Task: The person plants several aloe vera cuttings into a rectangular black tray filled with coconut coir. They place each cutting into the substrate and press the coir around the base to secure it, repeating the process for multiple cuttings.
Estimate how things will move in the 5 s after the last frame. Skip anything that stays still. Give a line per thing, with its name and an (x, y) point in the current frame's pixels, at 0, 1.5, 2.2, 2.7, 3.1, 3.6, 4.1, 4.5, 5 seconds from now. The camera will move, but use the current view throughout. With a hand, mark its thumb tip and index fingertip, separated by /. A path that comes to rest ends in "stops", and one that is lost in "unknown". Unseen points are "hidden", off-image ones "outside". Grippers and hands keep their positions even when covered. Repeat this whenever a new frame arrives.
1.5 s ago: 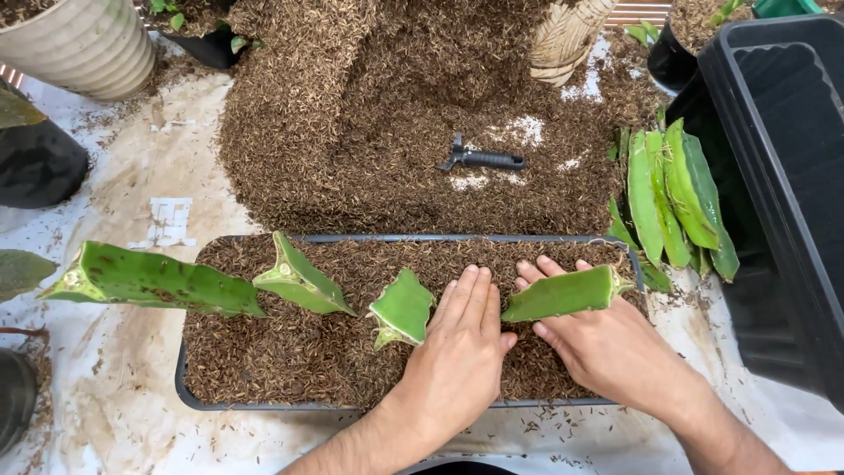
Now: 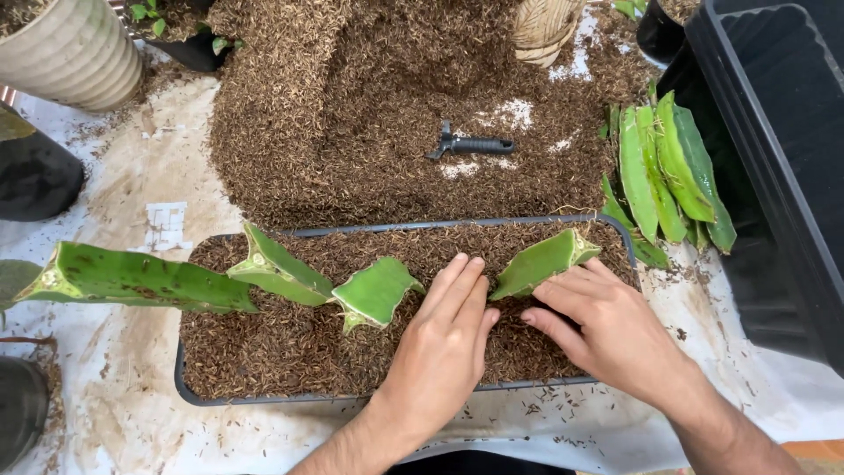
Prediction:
left hand: (497, 315)/(490, 275) (463, 347)/(470, 315) (470, 337)/(482, 310) (458, 341)/(481, 309) (485, 344)/(490, 310) (485, 350)/(485, 317) (488, 358)/(487, 330) (414, 319)/(396, 316) (401, 331)/(399, 305)
right hand: (523, 316)/(537, 308) (526, 348)/(502, 318) (519, 333)/(497, 303) (509, 336)/(494, 308) (527, 328)/(501, 306) (561, 300)/(528, 292) (534, 268)/(503, 251) (442, 258)/(420, 248) (442, 280)/(416, 273)

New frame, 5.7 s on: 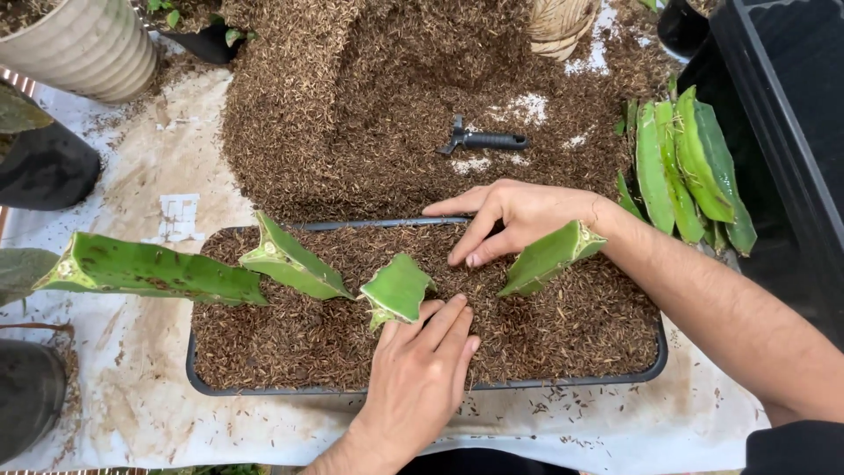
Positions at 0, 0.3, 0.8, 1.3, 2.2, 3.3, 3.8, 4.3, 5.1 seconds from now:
black rectangular tray filled with coir: (426, 306) (426, 306) (426, 306) (426, 306) (426, 306) (426, 306) (426, 306) (301, 295) (314, 298)
left hand: (477, 340)/(469, 310) (498, 353)/(485, 305) (499, 338)/(492, 299) (501, 334)/(489, 298) (503, 318)/(496, 295) (495, 336)/(490, 310) (538, 385)/(545, 347) (540, 383)/(482, 275) (480, 381)/(475, 300)
right hand: (476, 266)/(452, 262) (489, 269)/(467, 263) (544, 266)/(521, 222) (534, 300)/(511, 272) (518, 330)/(530, 289) (622, 300)/(607, 265) (623, 311)/(594, 285) (540, 330)/(504, 288) (495, 354)/(487, 313)

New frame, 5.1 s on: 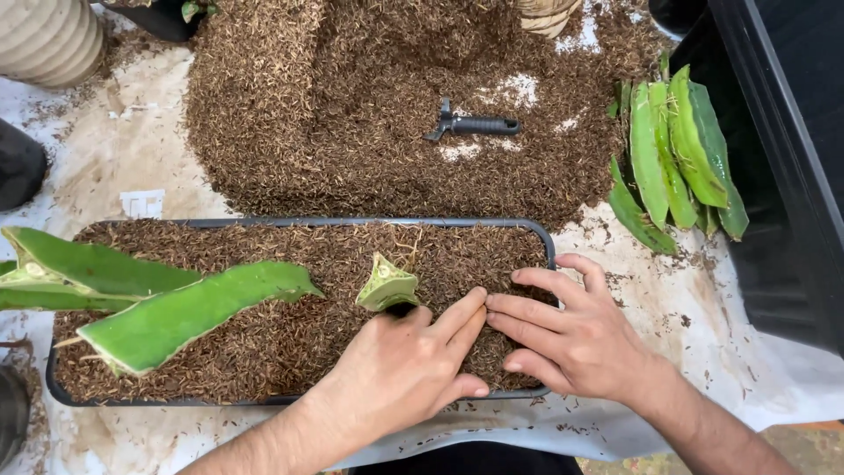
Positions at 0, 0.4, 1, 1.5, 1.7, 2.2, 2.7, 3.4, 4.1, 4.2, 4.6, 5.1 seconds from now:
left hand: (483, 388)/(476, 304) (490, 389)/(470, 310) (504, 384)/(472, 314) (506, 394)/(477, 302) (503, 391)/(460, 318) (512, 402)/(472, 306) (513, 395)/(470, 302) (515, 403)/(469, 305) (515, 404)/(469, 297) (517, 399)/(460, 309) (508, 398)/(470, 306) (514, 395)/(452, 331)

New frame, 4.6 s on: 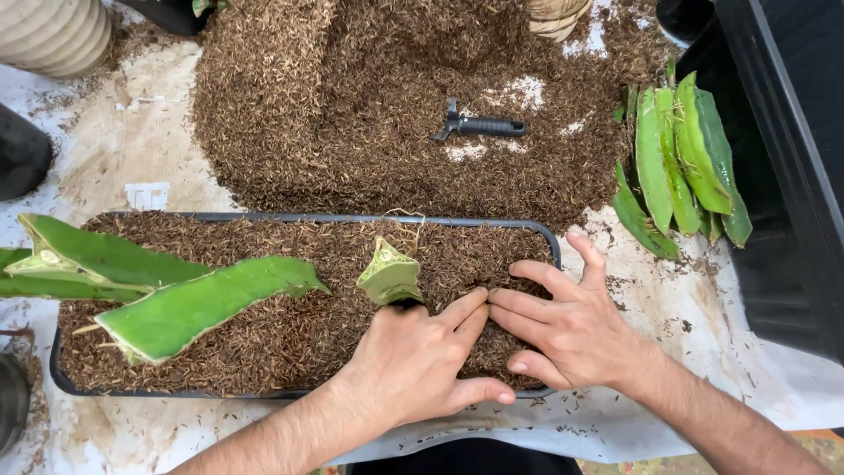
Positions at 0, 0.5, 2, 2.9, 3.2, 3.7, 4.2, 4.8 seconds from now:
left hand: (514, 397)/(476, 305) (519, 395)/(458, 330) (520, 397)/(454, 331) (519, 400)/(459, 313) (520, 398)/(456, 324) (518, 399)/(456, 322) (518, 403)/(466, 313) (520, 396)/(455, 330)
right hand: (511, 367)/(497, 315) (499, 351)/(508, 322) (498, 364)/(511, 323) (497, 377)/(498, 320) (484, 362)/(513, 325) (487, 369)/(499, 319) (498, 370)/(492, 314) (499, 359)/(499, 326)

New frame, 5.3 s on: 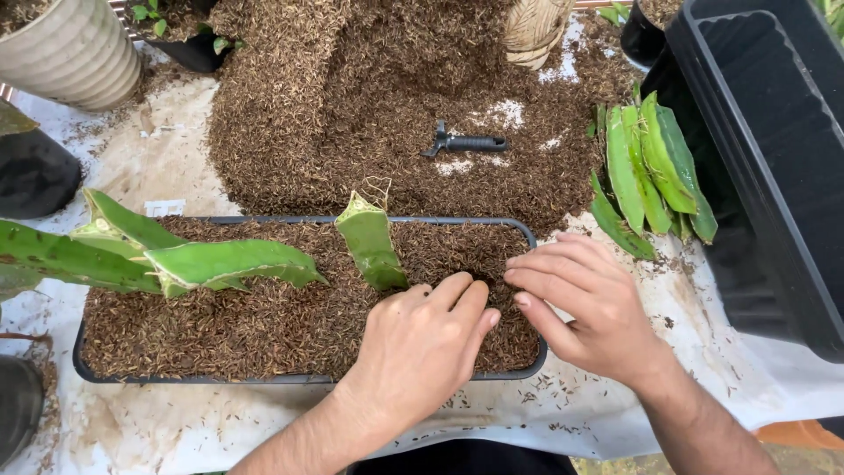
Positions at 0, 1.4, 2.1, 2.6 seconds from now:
slender light green cutting with a brown tip: (622, 169) (626, 151) (636, 101) (553, 188)
left hand: (496, 312)/(477, 297) (627, 170)/(600, 168) (600, 141)/(617, 129) (497, 213)/(541, 179)
right hand: (517, 295)/(507, 281) (621, 176)/(621, 178) (631, 160)/(616, 155) (533, 217)/(532, 209)

